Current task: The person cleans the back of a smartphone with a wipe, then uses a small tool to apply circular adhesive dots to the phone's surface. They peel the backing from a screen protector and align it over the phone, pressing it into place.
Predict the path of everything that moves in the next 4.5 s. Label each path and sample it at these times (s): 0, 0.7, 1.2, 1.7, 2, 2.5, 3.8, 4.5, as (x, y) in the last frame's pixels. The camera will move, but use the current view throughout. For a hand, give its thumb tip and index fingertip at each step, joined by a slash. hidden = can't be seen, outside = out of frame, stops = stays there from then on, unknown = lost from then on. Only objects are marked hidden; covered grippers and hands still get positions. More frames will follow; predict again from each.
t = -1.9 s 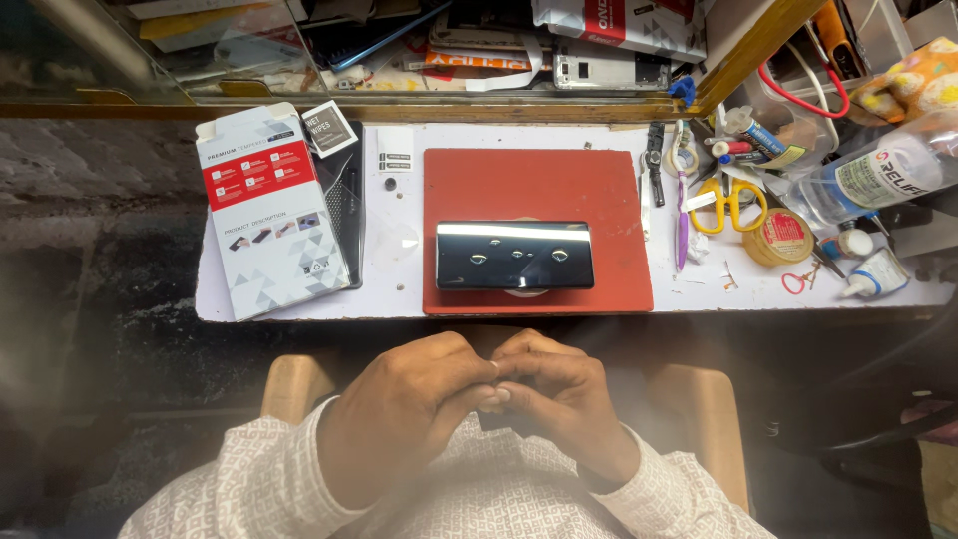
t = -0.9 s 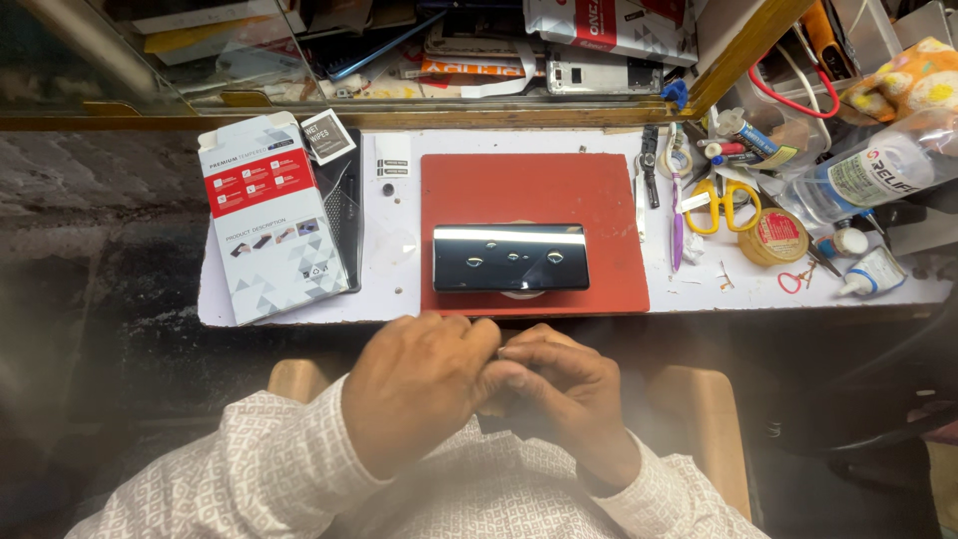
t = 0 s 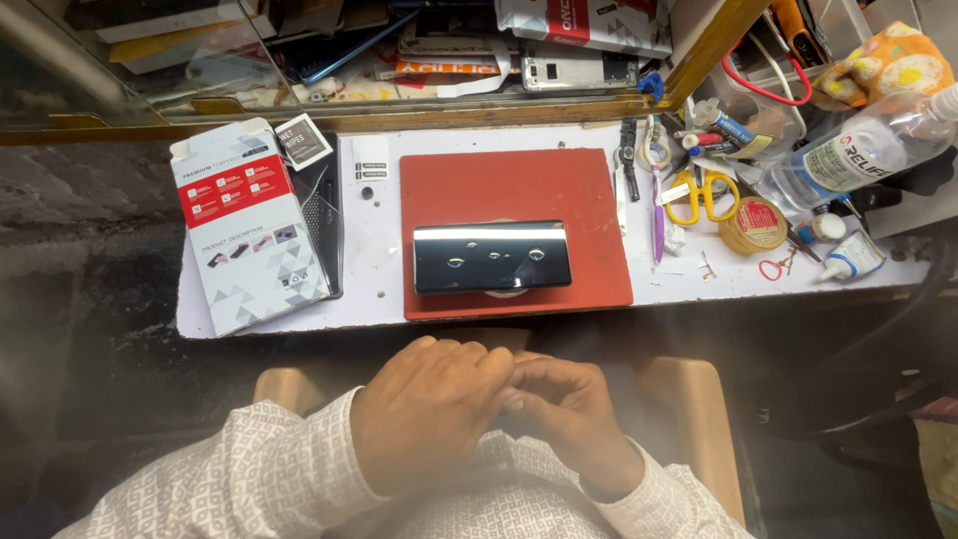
small black glue tube: hidden (714, 247) (689, 233) stops
white and red screen protector box: (249, 226) (249, 226) (249, 226) (249, 226) (249, 226) (241, 226) (242, 223) (220, 237)
clear glass screen protector: (373, 226) (373, 226) (373, 226) (373, 226) hidden hidden hidden (384, 133)
left hand: (503, 414)/(482, 396) (441, 418)/(401, 400) (384, 385)/(357, 399) (381, 414)/(365, 386) (341, 372)/(284, 377) (306, 315)/(232, 265) (292, 311)/(238, 275) (265, 335)/(221, 311)
right hand: (507, 400)/(495, 386) (704, 252)/(720, 247) (662, 317)/(668, 304) (515, 525)/(483, 503) (350, 240)/(350, 206) (328, 230)/(333, 192) (327, 242)/(331, 231) (478, 218)/(464, 202)

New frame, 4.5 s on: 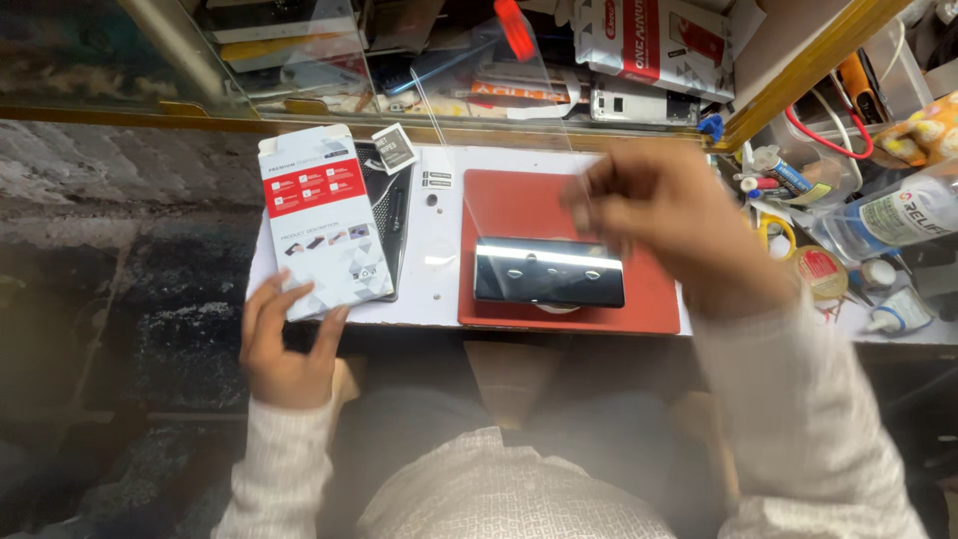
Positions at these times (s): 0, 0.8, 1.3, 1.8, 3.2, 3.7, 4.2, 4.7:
clear glass screen protector: (501, 142) (437, 388) (466, 380) (500, 374) (505, 380) (506, 362) (511, 336) (489, 347)
clear backing film with white tab: hidden (437, 389) (465, 380) (500, 374) (506, 380) (506, 364) (495, 326) (466, 347)
left hand: (348, 318)/(311, 290) (427, 416)/(418, 415) (458, 408)/(451, 402) (432, 369)/(442, 374) (438, 376)/(456, 396) (467, 361)/(485, 377) (473, 353)/(497, 361) (451, 378)/(473, 391)
right hand: (585, 228)/(573, 212) (475, 455)/(493, 410) (488, 457)/(531, 357) (517, 426)/(560, 347) (512, 434)/(559, 350) (528, 442)/(534, 341) (551, 426)/(506, 338) (534, 435)/(489, 342)

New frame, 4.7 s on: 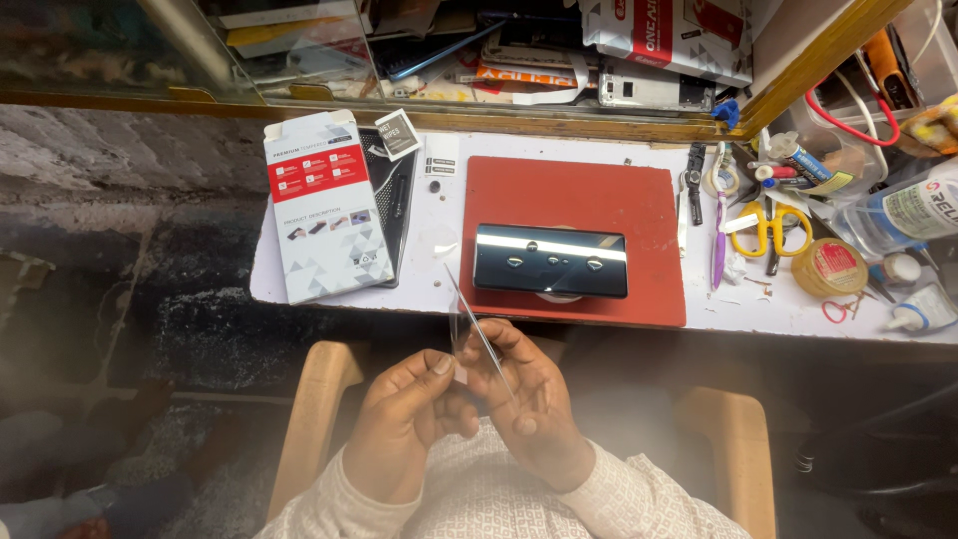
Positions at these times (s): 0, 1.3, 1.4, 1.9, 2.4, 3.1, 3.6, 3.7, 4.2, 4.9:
clear glass screen protector: (482, 334) (522, 330) (526, 336) (508, 314) (658, 366) (776, 339) (651, 254) (621, 256) (546, 263) (542, 263)
clear backing film with white tab: (458, 332) (437, 388) (433, 391) (399, 408) (133, 358) (208, 246) hidden hidden hidden hidden
left hand: (442, 363)/(464, 376) (414, 423)/(422, 432) (410, 428)/(419, 436) (387, 454)/(391, 437) (116, 376)/(104, 364) (229, 263)/(183, 241) (337, 245)/(280, 156) (363, 269)/(314, 157) (489, 319)/(466, 210) (494, 311)/(474, 222)
right hand: (518, 419)/(481, 328) (525, 410)/(466, 327) (525, 395)/(463, 329) (537, 357)/(489, 326) (741, 442)/(652, 284) (774, 390)/(741, 280) (666, 328)/(679, 232) (657, 316)/(662, 227) (586, 310)/(582, 229) (580, 310)/(574, 229)

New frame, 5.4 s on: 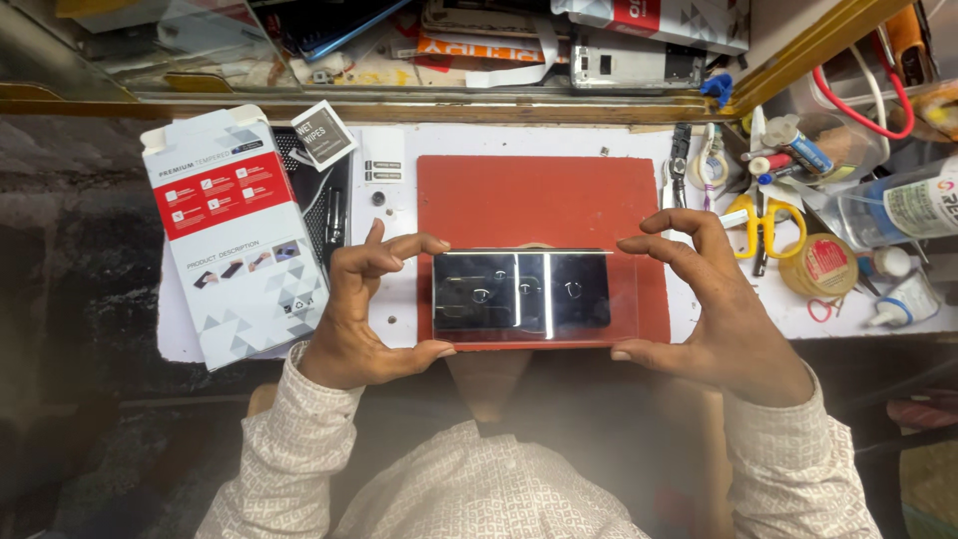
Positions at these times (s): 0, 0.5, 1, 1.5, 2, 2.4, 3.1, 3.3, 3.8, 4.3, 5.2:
left hand: (451, 351)/(399, 267) (455, 341)/(420, 262) (449, 343)/(423, 254) (463, 346)/(433, 254) (459, 349)/(425, 251) stops
right hand: (616, 356)/(621, 246) (610, 343)/(617, 252) (599, 340)/(611, 252) (608, 337)/(614, 253) (600, 337)/(602, 252) stops

